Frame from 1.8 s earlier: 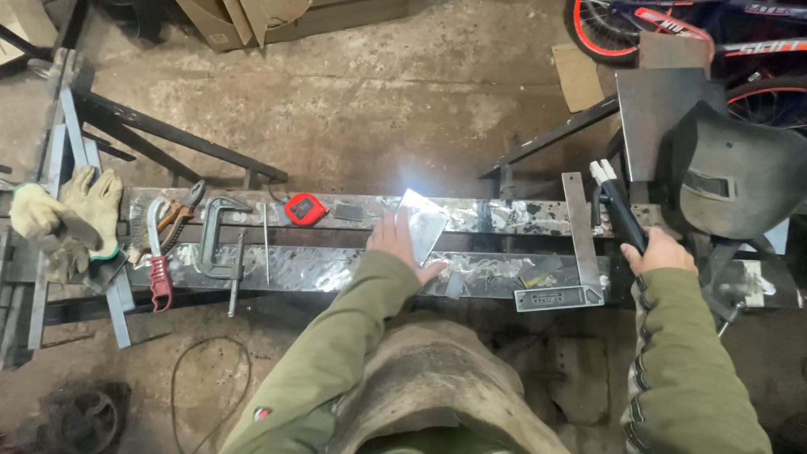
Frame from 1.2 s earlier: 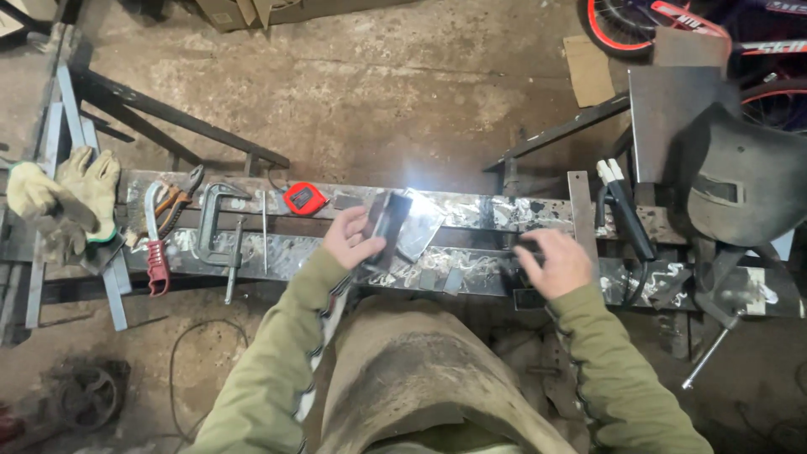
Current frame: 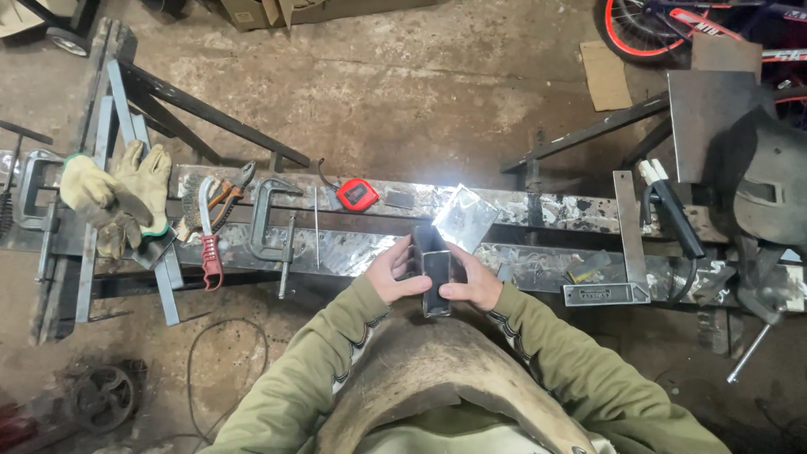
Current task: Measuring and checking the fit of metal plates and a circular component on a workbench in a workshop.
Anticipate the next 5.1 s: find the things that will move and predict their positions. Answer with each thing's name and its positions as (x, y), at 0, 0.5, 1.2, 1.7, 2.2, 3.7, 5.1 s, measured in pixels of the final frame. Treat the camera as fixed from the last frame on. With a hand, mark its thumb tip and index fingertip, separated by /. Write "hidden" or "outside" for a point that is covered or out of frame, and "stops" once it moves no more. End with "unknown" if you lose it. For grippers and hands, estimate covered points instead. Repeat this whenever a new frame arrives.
short rectangular steel tube: (431, 269) (433, 272) (394, 275) (397, 279) (407, 286) (421, 282) (474, 234)
short rectangular steel tube: (465, 218) (465, 218) (458, 220) (462, 245) (456, 295) (450, 280) (533, 284)
left hand: (426, 284)/(418, 232) (426, 285)/(416, 234) (393, 283)/(386, 242) (398, 295)/(379, 242) (407, 294)/(403, 253) (418, 302)/(408, 240) (459, 241)/(483, 200)
right hand: (444, 292)/(431, 241) (443, 294)/(431, 242) (458, 265)/(495, 198) (464, 277)/(460, 199) (454, 313)/(444, 249) (445, 304)/(443, 217) (534, 300)/(552, 220)

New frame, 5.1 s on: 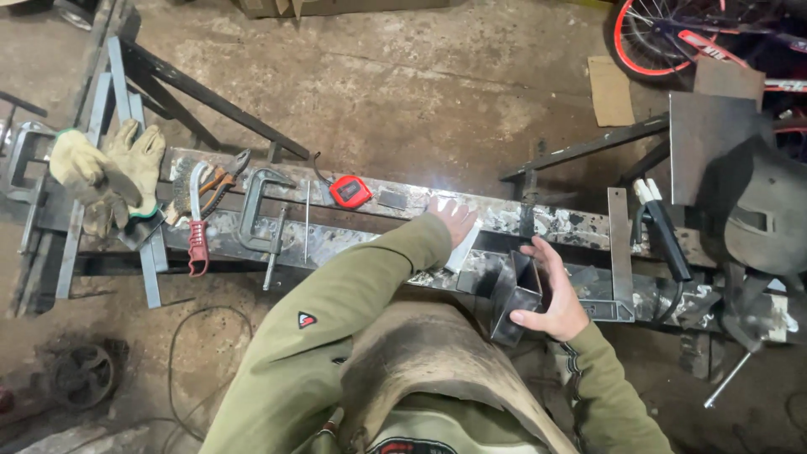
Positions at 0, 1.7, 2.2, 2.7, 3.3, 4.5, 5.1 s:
left hand: (446, 250)/(473, 211) outside outside outside outside outside outside
right hand: (512, 316)/(536, 238) (312, 401)/(272, 412) outside outside outside outside outside

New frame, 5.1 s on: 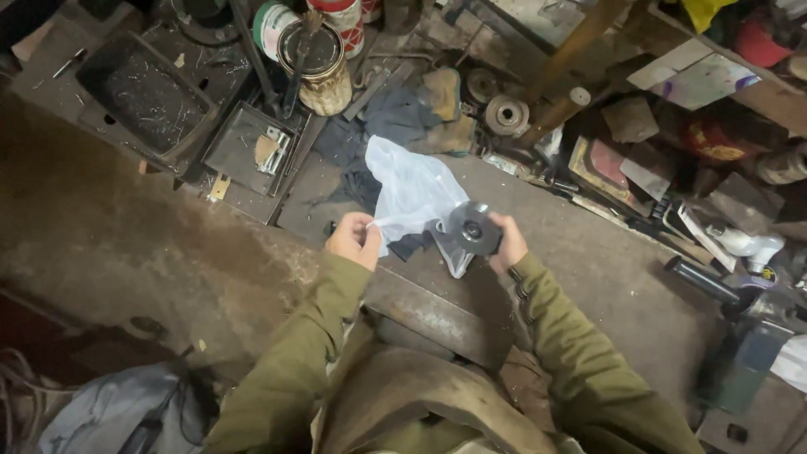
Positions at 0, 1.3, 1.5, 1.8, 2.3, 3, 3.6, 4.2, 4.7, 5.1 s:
round metal wheel with center bearing: (473, 230) outside outside outside outside outside outside outside outside outside
white plastic bag: (414, 195) (400, 250) (366, 392) hidden hidden hidden hidden hidden hidden hidden
left hand: (377, 230)/(376, 226) outside/(309, 425) outside outside outside outside outside outside outside outside
right hand: (496, 215)/(473, 212) (424, 284)/(414, 261) outside outside outside outside outside outside outside outside

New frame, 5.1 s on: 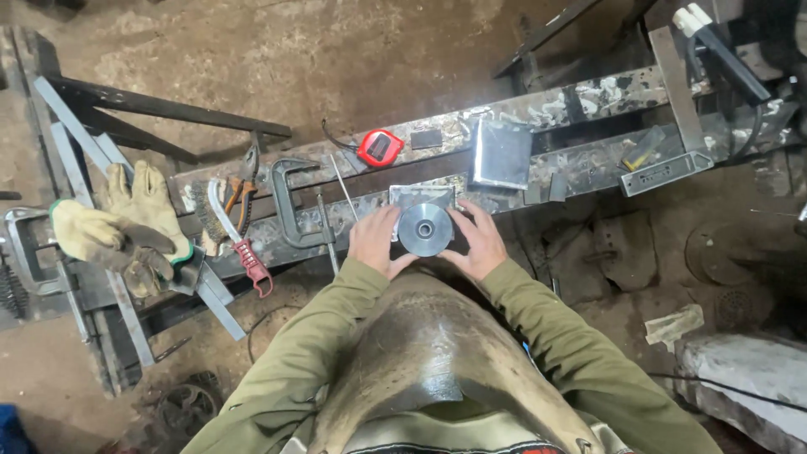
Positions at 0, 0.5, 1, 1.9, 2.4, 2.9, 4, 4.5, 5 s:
red tape measure: (380, 148) (380, 148) (380, 148) (380, 148) (378, 145) (377, 148) (382, 149) (358, 147) (440, 331)
left hand: (415, 256)/(397, 208) (401, 253)/(395, 223) (399, 253)/(395, 223) (378, 232)/(378, 199) (381, 179)/(377, 159) (396, 250)/(395, 217) (381, 172)/(370, 129) (378, 162)/(349, 127) (451, 336)/(438, 308)
right hand: (440, 256)/(451, 209) (440, 251)/(446, 211) (443, 249)/(445, 211) (450, 251)/(461, 213) (462, 271)/(473, 249) (440, 252)/(449, 218) (462, 257)/(475, 229) (487, 247)/(491, 233) (449, 317)/(462, 317)

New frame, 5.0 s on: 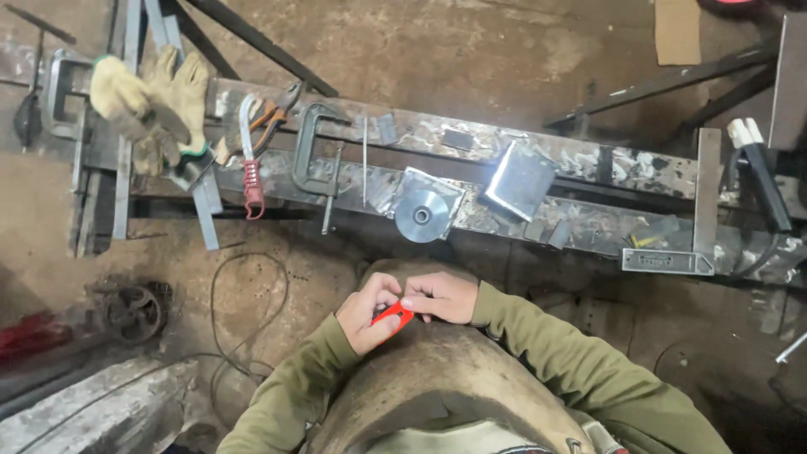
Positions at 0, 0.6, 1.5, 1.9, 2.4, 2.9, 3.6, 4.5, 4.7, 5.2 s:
red tape measure: (392, 315) (345, 325) (398, 303) (401, 304) (399, 308) stops
left hand: (400, 322)/(399, 292) (352, 325)/(345, 313) (403, 303)/(393, 299) (405, 304)/(395, 298) (403, 310)/(389, 301) stops
right hand: (406, 304)/(417, 310) (426, 264)/(412, 201) (447, 252)/(409, 199) (448, 252)/(409, 199) (449, 254)/(409, 198) (445, 250)/(409, 202) stops

